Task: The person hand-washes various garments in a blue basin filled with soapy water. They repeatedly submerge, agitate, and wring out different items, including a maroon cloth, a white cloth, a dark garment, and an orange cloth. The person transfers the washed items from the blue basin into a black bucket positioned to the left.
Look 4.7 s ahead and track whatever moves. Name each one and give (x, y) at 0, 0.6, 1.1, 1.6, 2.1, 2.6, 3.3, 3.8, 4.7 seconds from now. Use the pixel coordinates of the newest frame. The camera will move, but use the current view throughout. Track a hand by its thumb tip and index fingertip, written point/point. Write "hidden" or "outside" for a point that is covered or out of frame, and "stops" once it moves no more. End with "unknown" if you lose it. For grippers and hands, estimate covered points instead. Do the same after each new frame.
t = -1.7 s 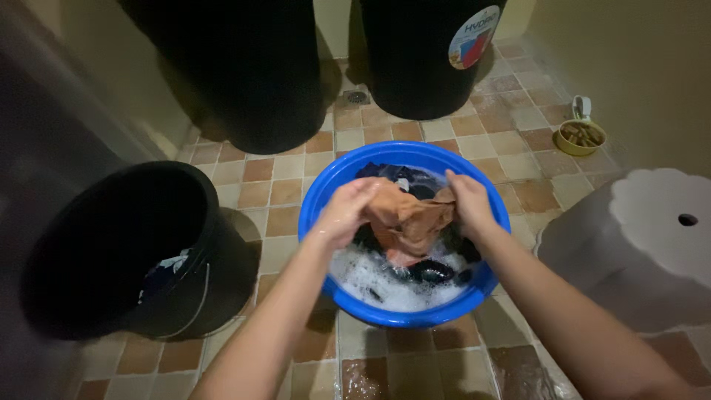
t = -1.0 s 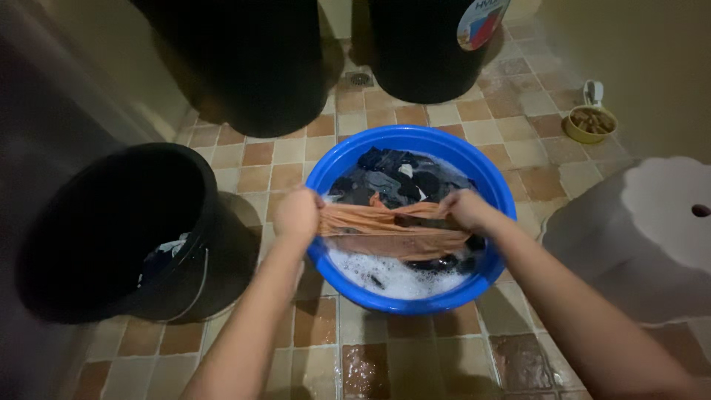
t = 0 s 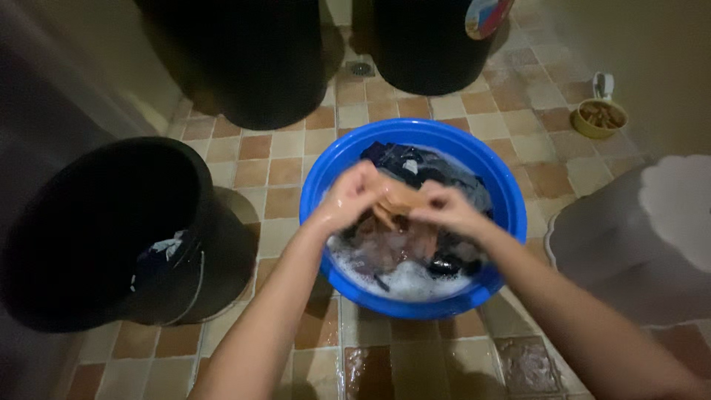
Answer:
tan-orange underwear: (398, 213) (415, 255) (418, 211) (399, 196) (402, 197) (404, 198) (387, 198) (395, 235) (412, 268)
left hand: (387, 188)/(382, 189) (394, 172)/(415, 181) (404, 165)/(419, 167) (368, 156)/(379, 146) (385, 166)/(405, 173) (389, 170)/(400, 149) (368, 165)/(369, 136) (362, 197)/(353, 198) (393, 190)/(405, 194)
right hand: (415, 215)/(415, 211) (375, 166)/(378, 185) (450, 154)/(442, 167) (449, 160)/(423, 161) (354, 170)/(359, 188) (446, 157)/(441, 184) (416, 196)/(400, 198) (415, 196)/(408, 201) (373, 175)/(377, 203)

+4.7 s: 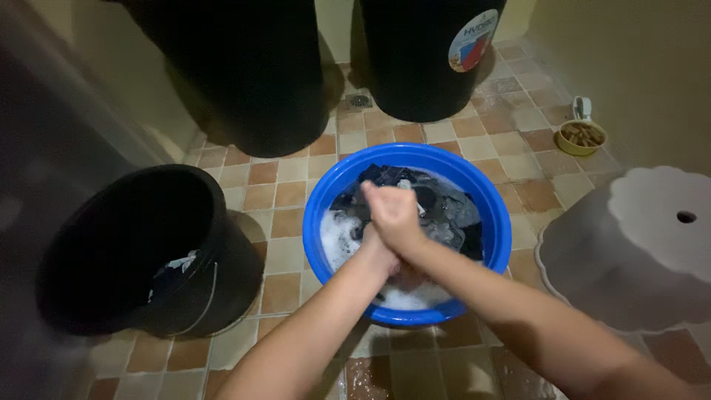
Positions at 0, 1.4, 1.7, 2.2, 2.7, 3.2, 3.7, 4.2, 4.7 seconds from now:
tan-orange underwear: (407, 274) (390, 237) (393, 201) (390, 220) (362, 189) (408, 257) (389, 201) (407, 243) (406, 234)
left hand: (388, 205)/(399, 209) (379, 186)/(380, 206) (355, 160)/(374, 166) (382, 148)/(403, 165) (341, 130)/(347, 106) (392, 186)/(408, 187) (372, 149)/(371, 136) (363, 183)/(380, 185) (388, 173)/(404, 189)
right hand: (368, 190)/(372, 215) (411, 219)/(408, 230) (426, 122)/(409, 146) (385, 113)/(386, 138) (408, 147)/(398, 144) (369, 163)/(373, 184) (426, 163)/(410, 189) (369, 170)/(370, 181) (416, 149)/(413, 170)

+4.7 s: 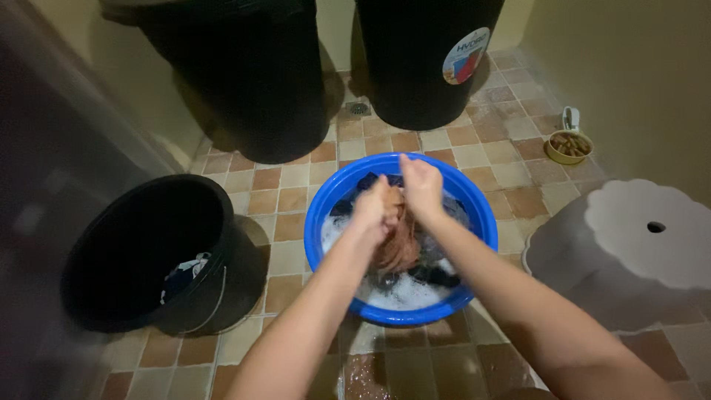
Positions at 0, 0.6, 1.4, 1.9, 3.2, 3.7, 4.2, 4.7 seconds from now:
tan-orange underwear: (398, 236) (402, 215) (401, 261) (398, 223) (393, 234) (390, 203) (388, 255) (372, 261)
left hand: (381, 178)/(396, 193) (372, 194)/(381, 196) (385, 184)/(400, 193) (372, 220)/(372, 221) (390, 200)/(386, 208) (342, 171)/(363, 174) (376, 191)/(392, 204) (360, 260)/(351, 256)
right hand: (406, 156)/(404, 176) (418, 212)/(407, 171) (377, 166)/(376, 183) (430, 166)/(424, 173) (403, 176)/(397, 190) (427, 151)/(412, 169) (373, 174)/(374, 188) (362, 267)/(370, 265)

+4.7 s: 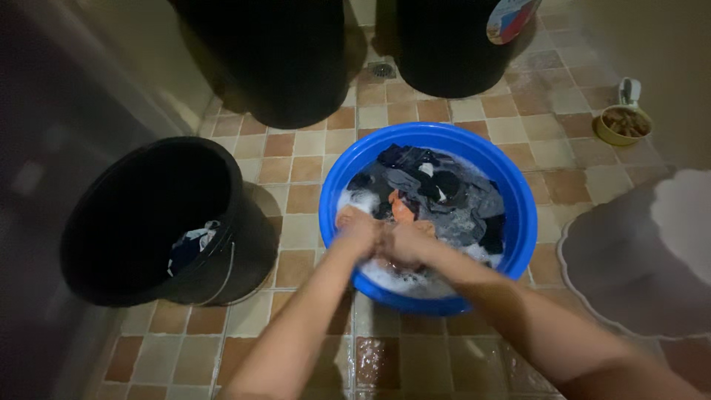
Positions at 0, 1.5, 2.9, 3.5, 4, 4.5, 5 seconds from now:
tan-orange underwear: (389, 244) (432, 251) (421, 246) (389, 253) (392, 238) (396, 197) (426, 190)
left hand: (376, 242)/(366, 237) (405, 170)/(423, 172) (416, 181)/(427, 193) (380, 247)/(379, 247) (408, 200)/(404, 202) (382, 160)/(399, 171) (424, 158)/(413, 148)
right hand: (378, 250)/(387, 248) (389, 160)/(394, 185) (396, 155)/(392, 164) (401, 269)/(397, 251) (394, 252)/(395, 215) (398, 167)/(403, 173) (450, 157)/(437, 157)

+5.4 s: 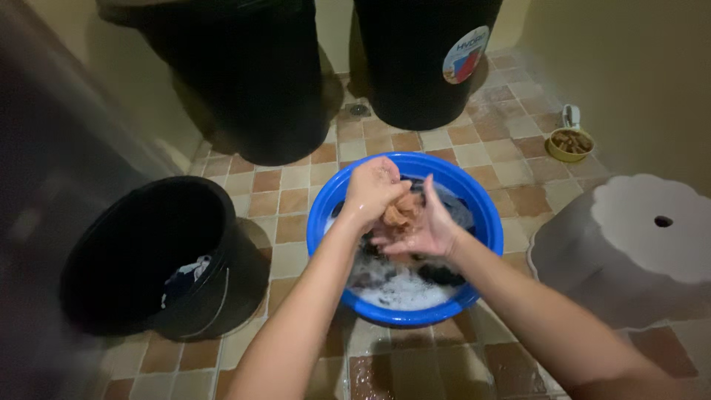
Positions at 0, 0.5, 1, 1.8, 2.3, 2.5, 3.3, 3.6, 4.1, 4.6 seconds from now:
tan-orange underwear: (402, 213) (401, 212) (390, 212) (286, 192) (199, 238) stops
gray garment: (458, 211) (458, 211) (458, 211) (458, 211) (426, 230) (435, 225) (416, 185) (407, 176) (398, 177) (357, 247)
left hand: (409, 186)/(398, 179) (410, 209)/(408, 187) (385, 174)/(396, 175) (291, 195)/(279, 168) (230, 222)/(229, 216) (352, 218)/(350, 213) (402, 216)/(399, 202) (367, 190)/(372, 178) (339, 137)/(332, 123) (325, 206)/(340, 221)
right hand: (427, 178)/(378, 202) (381, 237)/(392, 236) (367, 227)/(370, 223) (351, 215)/(349, 188) (431, 219)/(427, 219) (423, 228)/(419, 219) (412, 156)/(403, 156) (421, 129)/(420, 123) (440, 173)/(441, 164) (394, 235)/(391, 236)

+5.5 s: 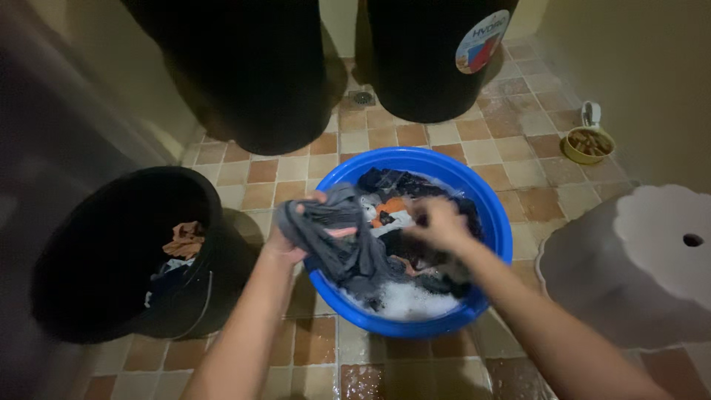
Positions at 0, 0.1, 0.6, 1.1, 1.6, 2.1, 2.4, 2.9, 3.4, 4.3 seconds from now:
gray garment: (342, 242) (342, 236) (374, 250) (374, 267) (396, 249) (390, 231) (398, 271) (386, 214) (391, 251) (378, 218)
left hand: (298, 207)/(322, 200) (304, 204)/(331, 195) (314, 229)/(322, 219) (362, 291)/(363, 280) (379, 237)/(385, 241) (355, 185)/(387, 188) (394, 203)/(409, 215) (355, 160)/(375, 150) (364, 192)/(387, 190) (350, 156)/(375, 160)
right hand: (406, 232)/(415, 212) (386, 247)/(390, 220) (397, 207)/(384, 214) (386, 278)/(394, 291) (410, 207)/(392, 194) (407, 175)/(401, 186) (382, 178)/(382, 195) (414, 230)/(393, 209) (379, 178)/(371, 195) (402, 230)/(392, 239)

